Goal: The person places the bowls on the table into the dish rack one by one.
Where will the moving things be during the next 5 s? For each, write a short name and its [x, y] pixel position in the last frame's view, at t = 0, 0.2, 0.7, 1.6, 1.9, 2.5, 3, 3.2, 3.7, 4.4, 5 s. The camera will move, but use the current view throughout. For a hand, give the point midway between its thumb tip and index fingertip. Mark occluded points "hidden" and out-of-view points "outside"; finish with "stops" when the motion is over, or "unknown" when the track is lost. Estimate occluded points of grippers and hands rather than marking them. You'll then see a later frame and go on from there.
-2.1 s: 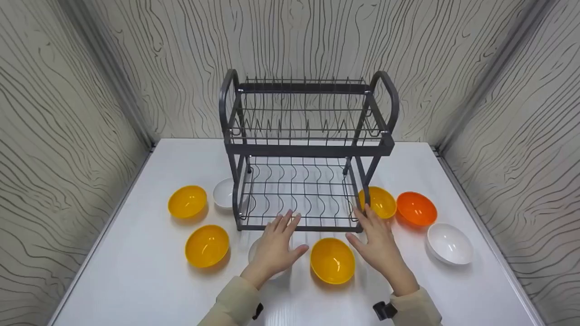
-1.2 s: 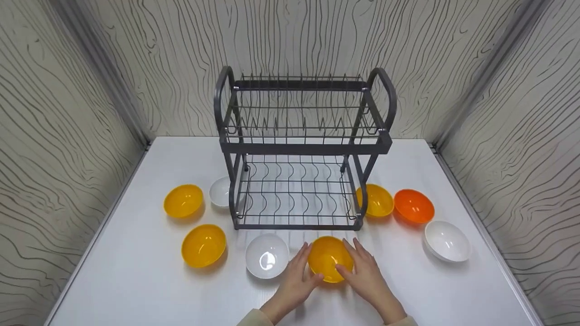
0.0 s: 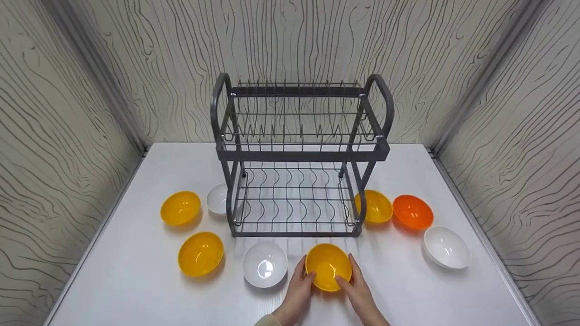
yellow plastic bowl: [328, 267] [329, 268] [328, 268] [331, 265] [331, 262] [324, 252] [319, 240] [320, 234] [320, 232] [307, 212] [290, 192]
left hand: [317, 269] [317, 270] [316, 271] [318, 271] [319, 268] [311, 258] [305, 243] [297, 231] [279, 224] stops
right hand: [350, 269] [352, 271] [351, 271] [358, 265] [359, 260] [352, 249] [349, 236] [350, 232] [349, 231] [335, 210] [315, 189]

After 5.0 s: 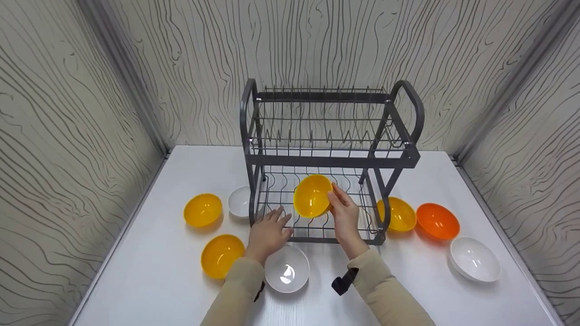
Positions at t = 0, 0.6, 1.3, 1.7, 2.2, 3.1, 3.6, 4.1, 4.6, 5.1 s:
yellow plastic bowl: [314, 197] [304, 190] [294, 183] [292, 182] [290, 180] [281, 176] stops
right hand: [338, 195] [325, 187] [310, 178] [306, 176] [301, 174] [286, 171] [284, 170] [284, 169] [285, 169] [291, 170]

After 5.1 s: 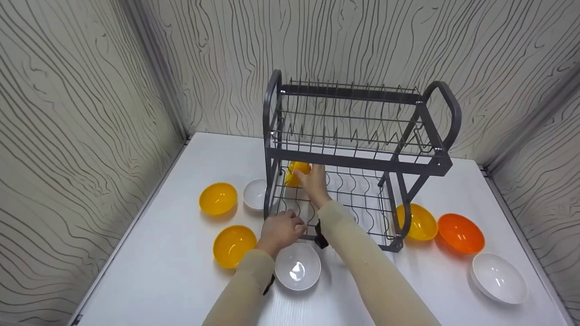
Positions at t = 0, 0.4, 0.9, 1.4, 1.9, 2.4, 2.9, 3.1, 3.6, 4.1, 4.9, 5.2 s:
white plastic bowl: [297, 266] [297, 266] [297, 266] [297, 266] [297, 266] [297, 266] [297, 266] [297, 266] [297, 266] [298, 268] [316, 272] [335, 267]
right hand: [309, 167] [317, 166] [318, 175] [319, 192] [316, 222] [308, 259] [303, 283] [302, 290] [300, 301] [304, 299] [318, 305] [335, 302]

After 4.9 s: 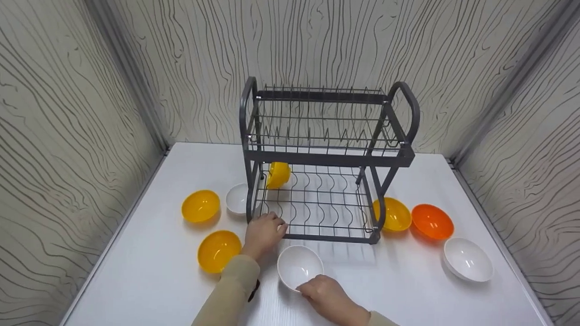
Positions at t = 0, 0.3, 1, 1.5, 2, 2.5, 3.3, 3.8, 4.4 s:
white plastic bowl: [300, 268] [317, 261] [319, 251] [312, 257] [309, 260] [308, 264] [311, 269] stops
left hand: [292, 232] [290, 231] [297, 257] [299, 267] [297, 274] [296, 277] stops
right hand: [303, 300] [319, 295] [319, 284] [315, 290] [314, 293] [327, 275] [332, 260] stops

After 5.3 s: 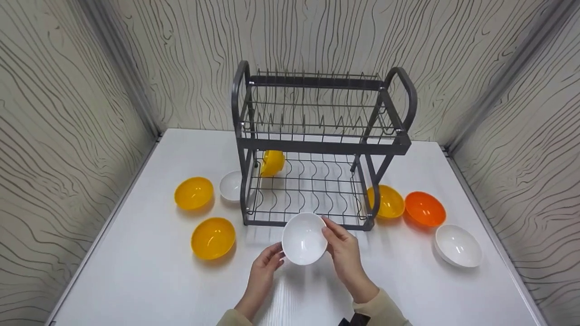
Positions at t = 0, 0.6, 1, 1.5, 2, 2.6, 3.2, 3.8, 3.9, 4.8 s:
white plastic bowl: [305, 239] [307, 222] [294, 205] [283, 193] [275, 191] [271, 192] stops
left hand: [290, 255] [281, 236] [279, 233] stops
right hand: [329, 229] [332, 214] [317, 198] [302, 184] [287, 184] [276, 189] [271, 191] [271, 193] stops

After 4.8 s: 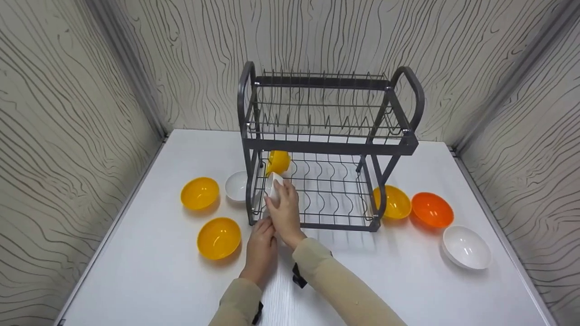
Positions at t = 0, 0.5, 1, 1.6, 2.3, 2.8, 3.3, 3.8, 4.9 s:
right hand: [277, 196] [283, 197] [291, 199] [324, 217] [369, 222] [398, 223] [427, 228] [444, 238] [446, 258]

